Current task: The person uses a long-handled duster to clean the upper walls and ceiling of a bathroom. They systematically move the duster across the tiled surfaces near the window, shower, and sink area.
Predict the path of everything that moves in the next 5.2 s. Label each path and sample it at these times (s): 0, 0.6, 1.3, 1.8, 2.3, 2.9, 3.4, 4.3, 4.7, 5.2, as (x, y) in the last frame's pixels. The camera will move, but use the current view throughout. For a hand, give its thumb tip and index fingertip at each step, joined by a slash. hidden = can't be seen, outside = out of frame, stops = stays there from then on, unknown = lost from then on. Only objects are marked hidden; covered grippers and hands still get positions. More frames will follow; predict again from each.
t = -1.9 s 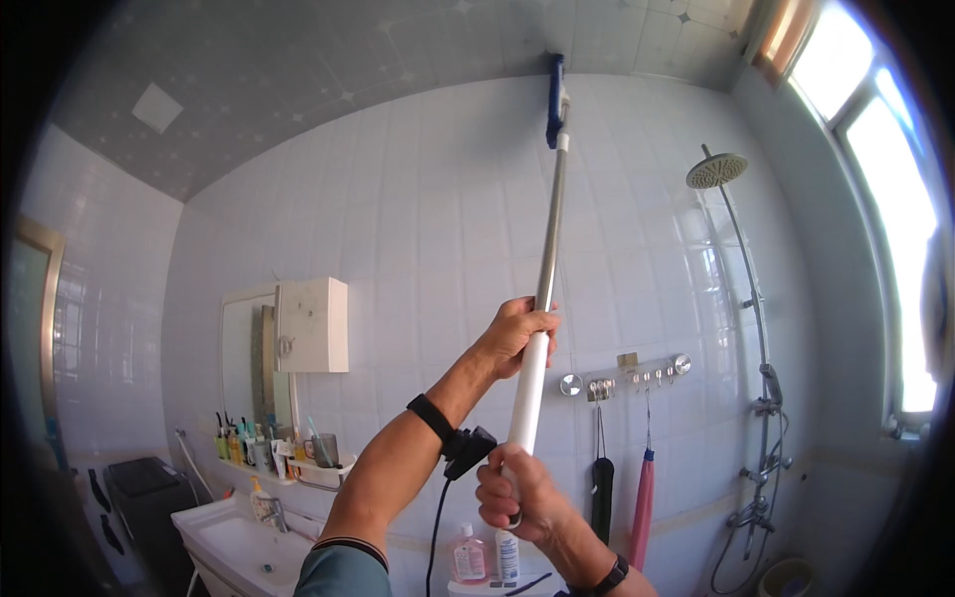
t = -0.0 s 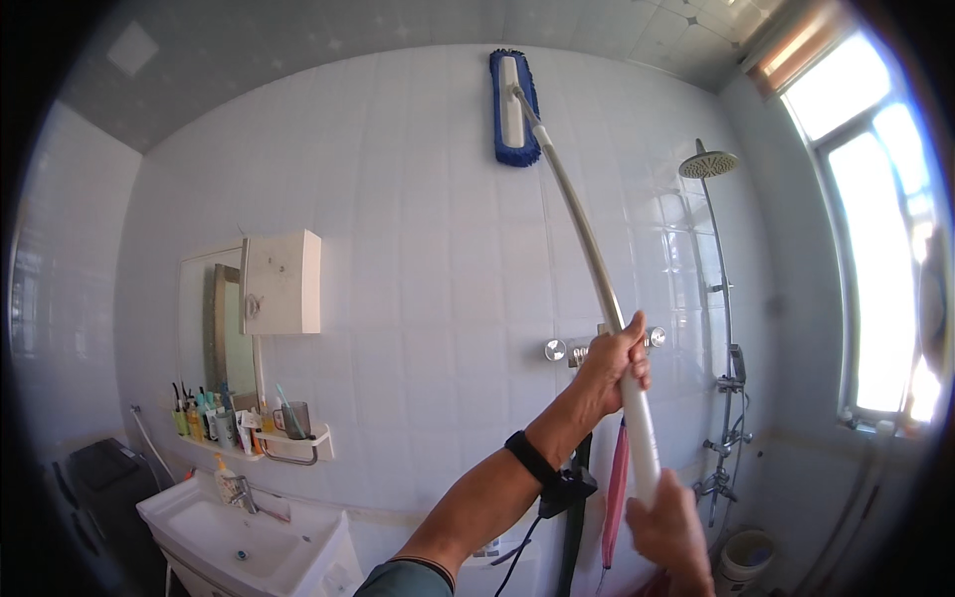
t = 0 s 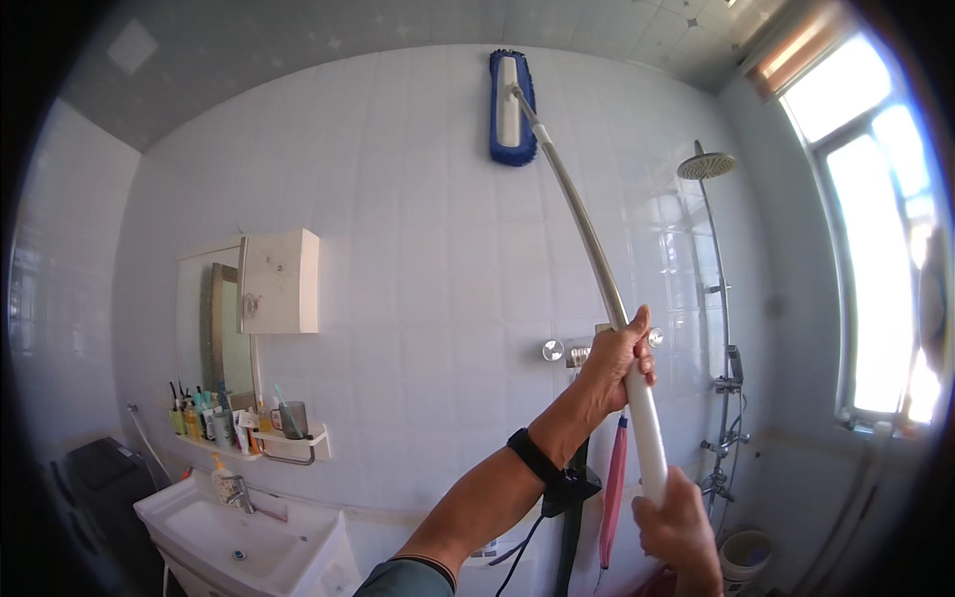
long-handled duster with blue flat head: (583, 231) (555, 221) (493, 226) (528, 193) (542, 137) (545, 162) (549, 168) (648, 169) (626, 177) (497, 152)
left hand: (640, 310)/(642, 339) (617, 267)/(609, 281) (520, 335)/(512, 323) (537, 324)/(531, 309) (538, 254)/(534, 242) (573, 219)/(559, 220) (558, 264)/(552, 268) (648, 246)/(645, 247) (639, 255)/(634, 255) (520, 231)/(512, 235)
right hand: (634, 504)/(655, 486) (668, 443)/(627, 451) (519, 446)/(492, 448) (515, 428)/(494, 459) (516, 353)/(491, 383) (561, 289)/(553, 326) (554, 288)/(546, 323) (628, 287)/(628, 294) (623, 304)/(622, 309) (485, 298)/(487, 304)

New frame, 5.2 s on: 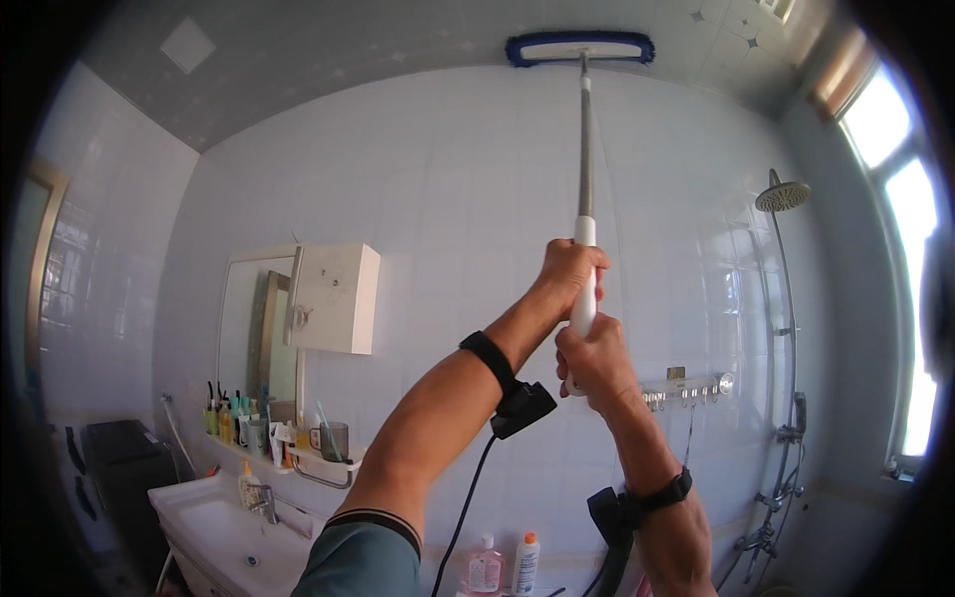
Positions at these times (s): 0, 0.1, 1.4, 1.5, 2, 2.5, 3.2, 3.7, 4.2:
long-handled duster with blue flat head: (585, 167) (560, 162) (269, 276) (268, 283) (467, 294) (647, 360) (535, 412) (548, 472) (522, 575)
left hand: (605, 260)/(596, 263) (577, 259)/(567, 263) (308, 299)/(310, 312) (323, 323)/(322, 330) (589, 421)/(584, 415) (701, 471)/(687, 460) (582, 505)/(578, 519) (579, 567)/(570, 569) (541, 588)/outside
right hand: (566, 335)/(566, 341) (527, 330)/(530, 337) (402, 530)/(410, 513) (434, 551)/(444, 530) outside/(608, 596) outside outside outside unknown

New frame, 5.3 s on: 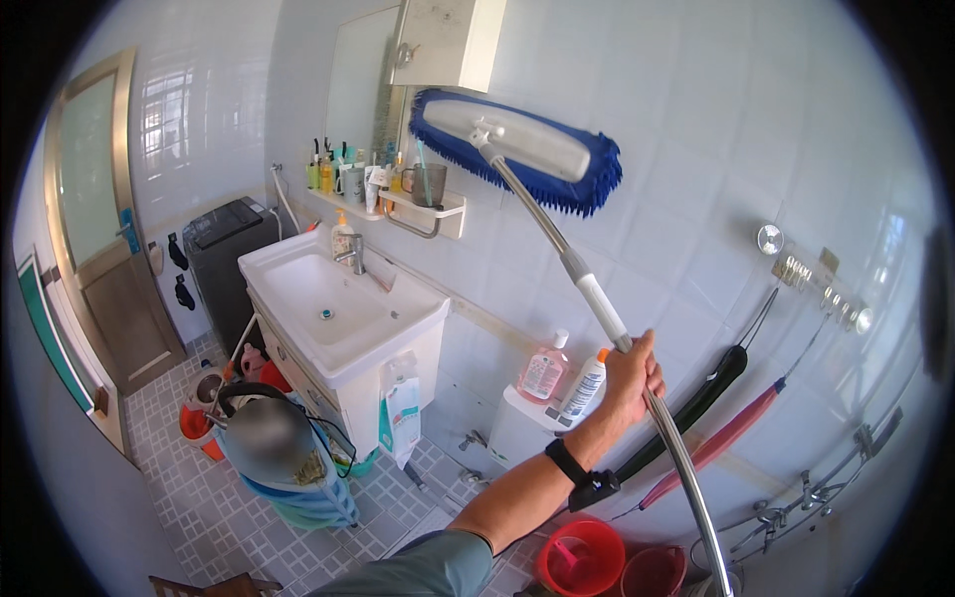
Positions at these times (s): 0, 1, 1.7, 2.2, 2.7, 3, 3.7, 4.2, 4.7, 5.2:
long-handled duster with blue flat head: (619, 337) (665, 403) (586, 388) (578, 384) (597, 400) (628, 427) (655, 458) (566, 447) (555, 451) (550, 442)
left hand: (650, 329)/(645, 351) (709, 431)/(696, 453) (616, 406)/(608, 422) (601, 398)/(597, 413) (622, 416)/(616, 432) (658, 453)/(646, 468) (687, 480)/(677, 495) (590, 453)/(582, 470) (577, 465)/(567, 481) (568, 446)/(565, 462)

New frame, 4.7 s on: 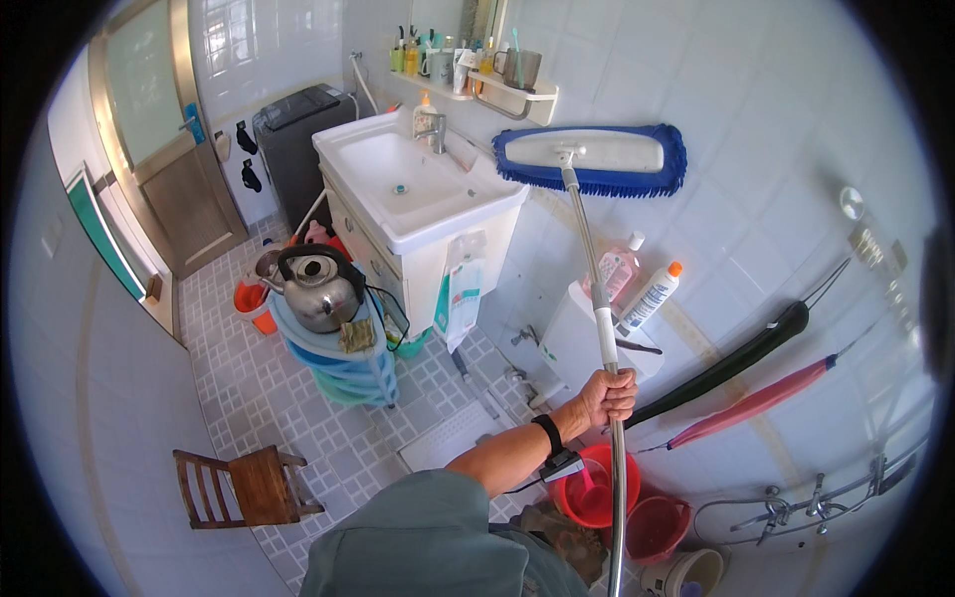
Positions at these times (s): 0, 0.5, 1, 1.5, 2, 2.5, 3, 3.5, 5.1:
long-handled duster with blue flat head: (609, 355) (606, 344) (572, 321) (546, 338) (539, 334) (537, 325) (534, 320) (519, 299) (521, 301)
left hand: (629, 371)/(616, 388) (625, 350)/(618, 367) (591, 325)/(587, 339) (567, 346)/(560, 354) (562, 340)/(553, 348) (557, 330)/(550, 337) (556, 327)/(546, 331) (541, 305)/(529, 311) (566, 303)/(556, 311)
right hand: outside outside outside (574, 586)/(584, 587) (558, 577)/(568, 578) (550, 572)/(559, 573) (550, 566)/(560, 565) (538, 561)/(549, 560) outside

